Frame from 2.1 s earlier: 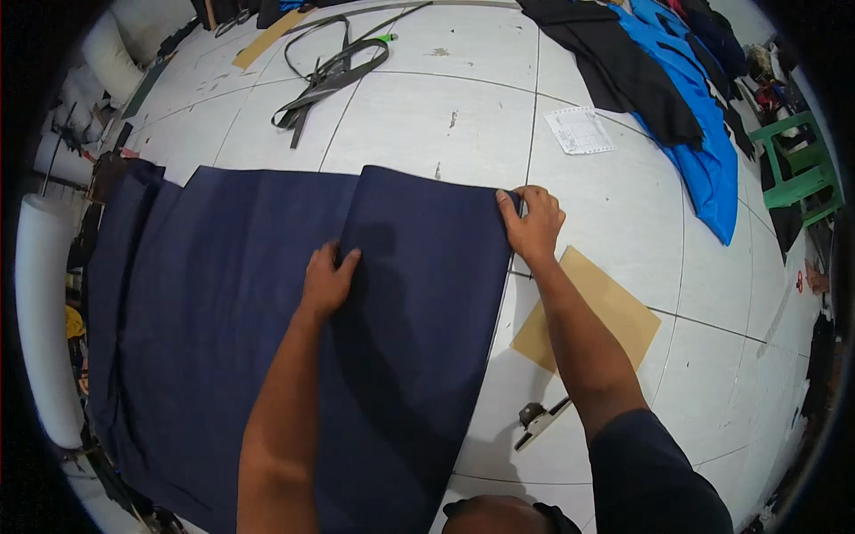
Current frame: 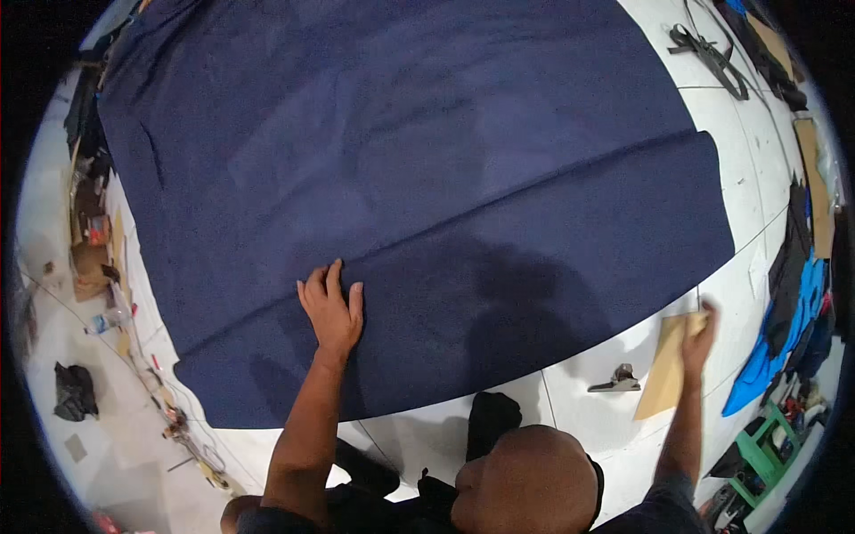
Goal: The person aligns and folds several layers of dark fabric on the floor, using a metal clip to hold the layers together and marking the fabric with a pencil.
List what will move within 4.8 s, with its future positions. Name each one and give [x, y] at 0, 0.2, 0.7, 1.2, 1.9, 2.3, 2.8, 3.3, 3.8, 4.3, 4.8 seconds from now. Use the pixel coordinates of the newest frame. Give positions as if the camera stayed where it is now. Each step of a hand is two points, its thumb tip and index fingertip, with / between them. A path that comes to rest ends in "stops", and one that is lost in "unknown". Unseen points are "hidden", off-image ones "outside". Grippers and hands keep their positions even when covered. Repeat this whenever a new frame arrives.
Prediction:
large navy blue fabric: [401, 200] [401, 200] [401, 200] [401, 200] [316, 183] [325, 229] [285, 159] [282, 123] [321, 104] [309, 152] [308, 180]
large metal bulldog clip: [619, 382] [616, 380] [581, 370] [575, 339] [588, 321] [634, 352] [493, 209] stops
left hand: [361, 280]/[342, 258] [372, 276]/[347, 252] [484, 358]/[476, 308] [486, 350]/[480, 302] [281, 409]/[294, 410] [273, 425]/[276, 420] [249, 337]/[230, 329] [275, 315]/[248, 303] [242, 333]/[243, 330] [267, 379]/[271, 370] [236, 405]/[242, 406]
right hand: [703, 302]/[717, 289] [618, 383]/[631, 360] [597, 376]/[597, 370] [589, 350]/[581, 354] [625, 286]/[623, 299] [677, 308]/[677, 294] [515, 226]/[541, 188] [467, 223]/[491, 183] [576, 213]/[574, 227] [641, 244]/[631, 239] [560, 218]/[566, 178]

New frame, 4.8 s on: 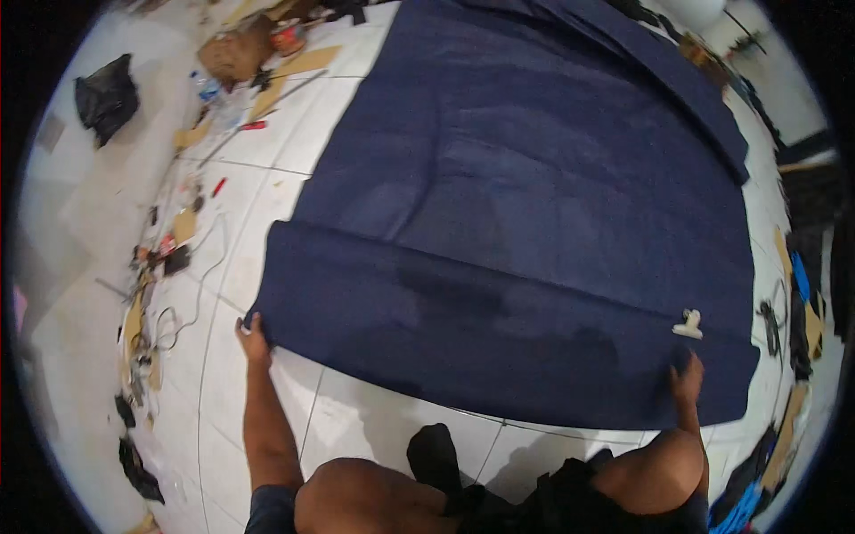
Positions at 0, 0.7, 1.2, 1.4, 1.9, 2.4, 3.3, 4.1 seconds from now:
large navy blue fabric: [534, 214] [546, 244] [559, 235] [559, 235] [559, 235] [559, 235] [550, 288] [558, 273]
large metal bulldog clip: [689, 326] [689, 326] [689, 326] [689, 326] [674, 337] [714, 320] [662, 470] [649, 449]
left hand: [258, 306]/[253, 311] [291, 310]/[264, 297] [438, 370]/[430, 334] [434, 369]/[422, 332] [431, 378]/[421, 337] unknown
right hand: [673, 367]/[690, 347] [633, 350]/[647, 326] [620, 419]/[639, 398] [677, 419]/[692, 411] [675, 326]/[678, 323] [731, 311]/[716, 313] [614, 520]/[616, 516] [677, 441]/[668, 448]

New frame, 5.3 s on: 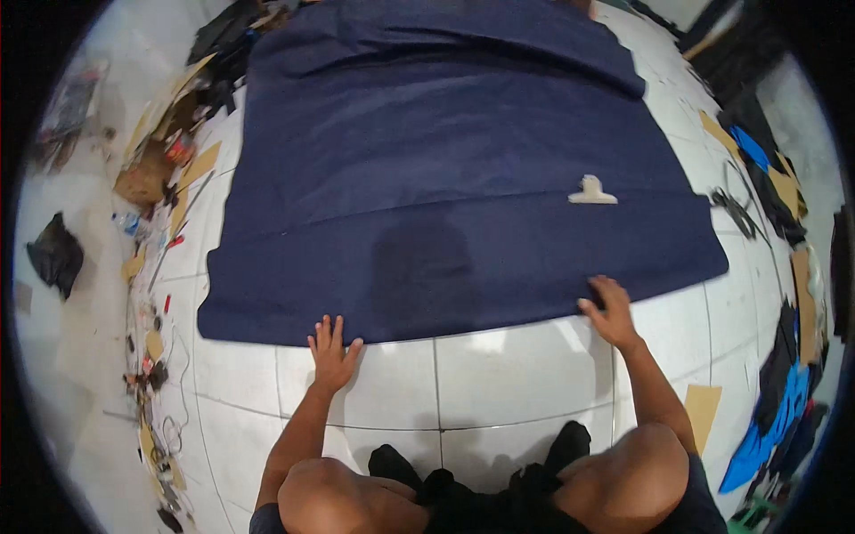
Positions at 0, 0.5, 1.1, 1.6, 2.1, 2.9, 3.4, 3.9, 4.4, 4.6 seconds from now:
large navy blue fabric: [448, 167] [417, 172] [407, 233] [397, 243] [398, 251] [454, 252] [497, 238] [501, 211] stops
large metal bulldog clip: [592, 192] [592, 192] [592, 192] [592, 192] [592, 192] [592, 192] [592, 192] [592, 192] [609, 276] [625, 273]
left hand: [357, 337]/[333, 314] [294, 341]/[301, 346] [235, 388]/[239, 395] [230, 392]/[237, 399] [234, 407]/[243, 415] [358, 406]/[327, 386] [340, 399]/[316, 380] [355, 395]/[335, 365] [386, 406]/[365, 375] [402, 400]/[379, 370]
right hand: [589, 298]/[601, 279] [637, 289]/[630, 292] [616, 282]/[621, 255] [576, 256]/[578, 251] [580, 264]/[582, 257] [521, 397]/[526, 360] [683, 348]/[700, 353] [676, 336]/[698, 331] [606, 254]/[614, 241] [632, 232]/[630, 229]

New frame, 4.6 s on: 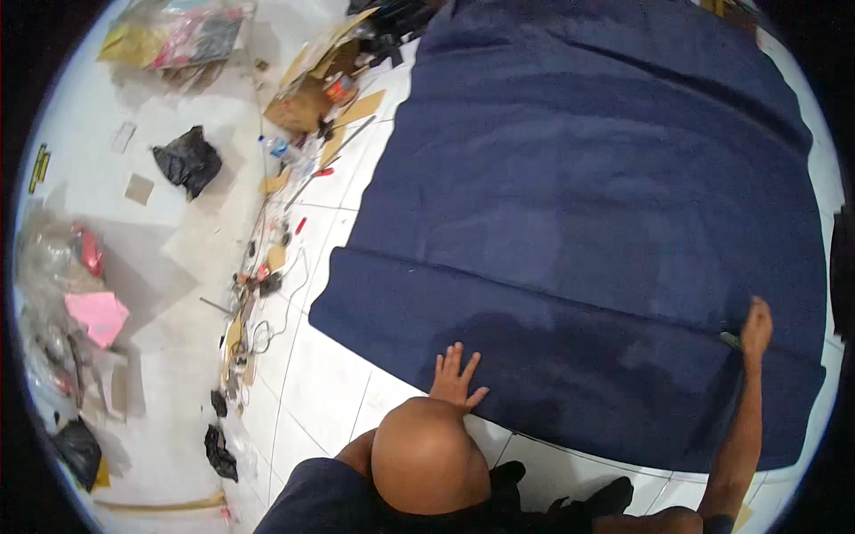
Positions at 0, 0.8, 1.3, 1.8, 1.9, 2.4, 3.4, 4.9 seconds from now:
large navy blue fabric: [588, 227] [615, 270] [623, 272] [612, 252] [589, 263] [597, 201] [575, 166] [548, 245]
large metal bulldog clip: [733, 339] [672, 500] [689, 460] [691, 465] [679, 470] [773, 295] [728, 334] [728, 334]
left hand: [484, 385]/[475, 350] [366, 347]/[366, 352] [367, 343]/[375, 349] [364, 349]/[372, 347] [351, 356]/[360, 353] [350, 239]/[352, 244] [409, 278]/[415, 279] [312, 338]/[317, 348]
right hand: [754, 297]/[753, 292] [674, 510]/[671, 503] [688, 475]/[676, 478] [731, 453]/[728, 451] [731, 465]/[729, 459] [792, 344]/[807, 342] [747, 358]/[739, 355] [705, 318]/[707, 307]

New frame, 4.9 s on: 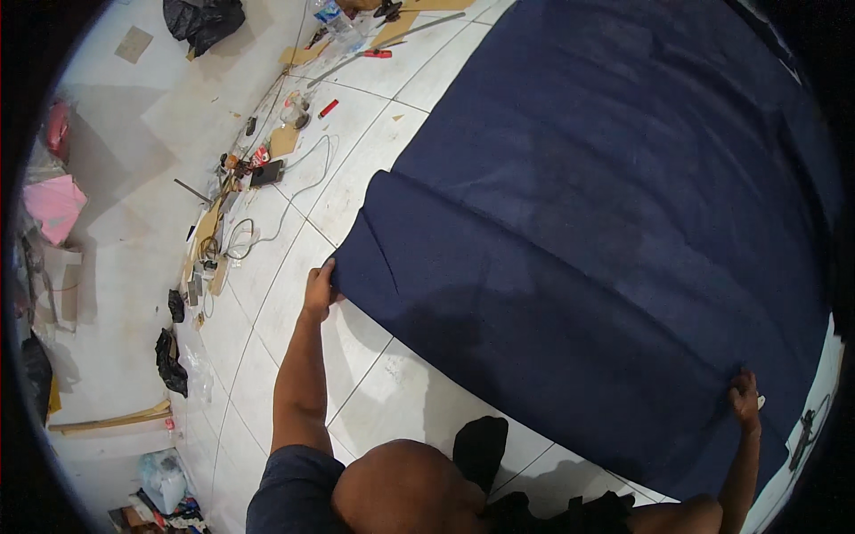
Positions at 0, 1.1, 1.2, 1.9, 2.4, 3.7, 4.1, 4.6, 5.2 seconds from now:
large navy blue fabric: [615, 234] [715, 280] stops
large metal bulldog clip: [760, 402] [760, 402] [760, 402] [760, 402] [760, 402] [760, 402] [736, 416] [702, 516] [660, 526]
left hand: [333, 256]/[334, 268] [491, 349]/[483, 311] [486, 346]/[478, 309] [579, 311]/[607, 276] [689, 421]/[714, 386] [684, 426]/[710, 389] [688, 427]/[711, 397] [707, 385]/[724, 360] [414, 325]/[403, 339]
right hand: [731, 387]/[733, 376] [655, 468]/[681, 452] [666, 473]/[690, 461] [694, 503]/[708, 512] [741, 490]/[744, 497] [747, 409]/[759, 404] [755, 379]/[749, 388] [704, 509]/[696, 517] [647, 527]/[636, 523]

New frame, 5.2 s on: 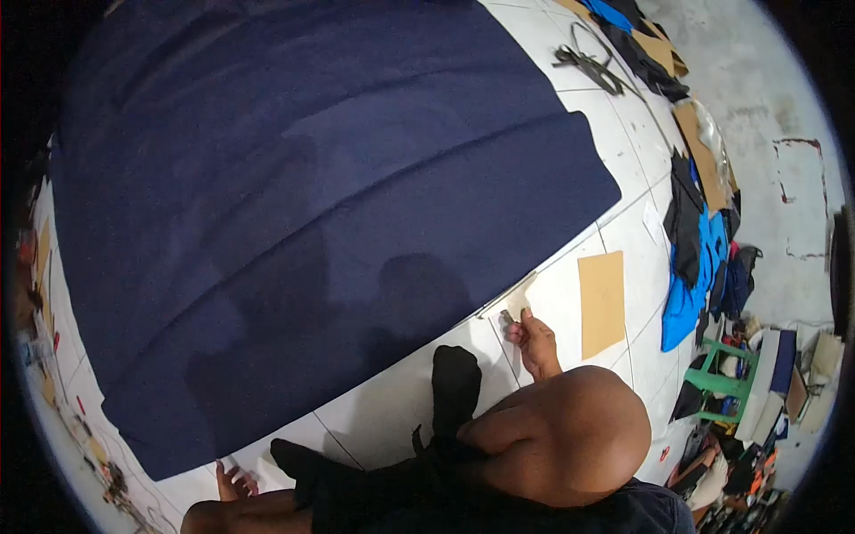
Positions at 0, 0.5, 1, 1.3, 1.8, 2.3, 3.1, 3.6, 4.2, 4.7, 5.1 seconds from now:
large navy blue fabric: [307, 200] [270, 202] [257, 244] [242, 177] [233, 144] [256, 127] [239, 215] [246, 250] [291, 200] [290, 169] [315, 154]
large metal bulldog clip: [513, 300] [496, 289] [563, 305] [474, 130] [385, 125] stops
left hand: [216, 461]/[234, 470] [217, 458]/[222, 451] [188, 504]/[190, 491] [114, 389]/[118, 394] [205, 373]/[181, 362] [168, 423]/[174, 416] [148, 460]/[154, 450] [158, 480]/[167, 476] [180, 461]/[187, 455] [193, 444]/[186, 451] [225, 407]/[202, 403]
right hand: [518, 306]/[507, 317] [523, 264]/[514, 275] [587, 256]/[579, 258] [514, 147]/[533, 143] [416, 231]/[429, 210] [474, 202]/[473, 204] [387, 164]/[380, 145] [396, 179]/[394, 168] [412, 216]/[401, 172] [373, 338]/[367, 294] [375, 341]/[370, 295]

